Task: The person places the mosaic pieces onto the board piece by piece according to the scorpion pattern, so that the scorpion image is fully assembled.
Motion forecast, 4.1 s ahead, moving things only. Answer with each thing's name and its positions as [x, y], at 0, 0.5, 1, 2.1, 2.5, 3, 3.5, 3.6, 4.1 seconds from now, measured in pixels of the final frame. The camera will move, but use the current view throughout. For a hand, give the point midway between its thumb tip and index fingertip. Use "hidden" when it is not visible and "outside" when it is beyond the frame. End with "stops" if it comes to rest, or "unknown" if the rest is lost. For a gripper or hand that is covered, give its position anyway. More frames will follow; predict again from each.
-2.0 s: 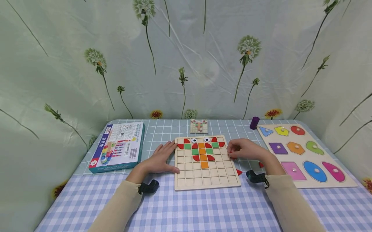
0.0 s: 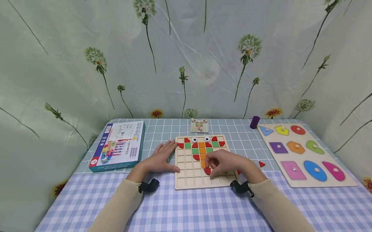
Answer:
red triangle mosaic piece: [239, 172] [239, 172] [239, 172] [239, 172] [239, 172] [238, 170] [238, 161] [237, 160] [232, 155]
right hand: [207, 174] [206, 174] [206, 173] [221, 158] [231, 163] [237, 170] [236, 164] [236, 162] [230, 156]

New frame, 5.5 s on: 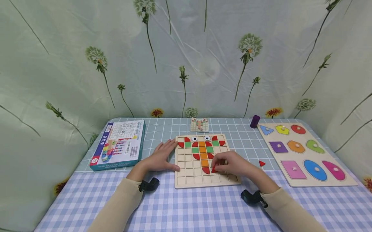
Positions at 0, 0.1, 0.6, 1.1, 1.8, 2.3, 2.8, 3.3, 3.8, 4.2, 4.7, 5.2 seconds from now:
red triangle mosaic piece: [262, 164] [262, 164] [262, 164] [262, 164] [262, 164] [262, 164] [262, 164] [258, 161] [250, 158] [241, 156] [232, 157] [226, 161]
right hand: [212, 170] [212, 170] [211, 172] [211, 170] [229, 163] [247, 164] [258, 165] [256, 164] [248, 160] [241, 158] [230, 158] [223, 162]

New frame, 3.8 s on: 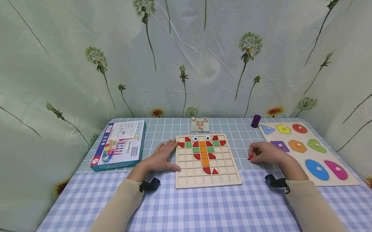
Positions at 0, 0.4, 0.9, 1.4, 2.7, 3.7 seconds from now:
red triangle mosaic piece: [251, 157] [242, 156] [233, 156] [227, 161] [216, 179] hidden
right hand: [249, 160] [242, 157] [230, 158] [224, 162] [215, 178] unknown

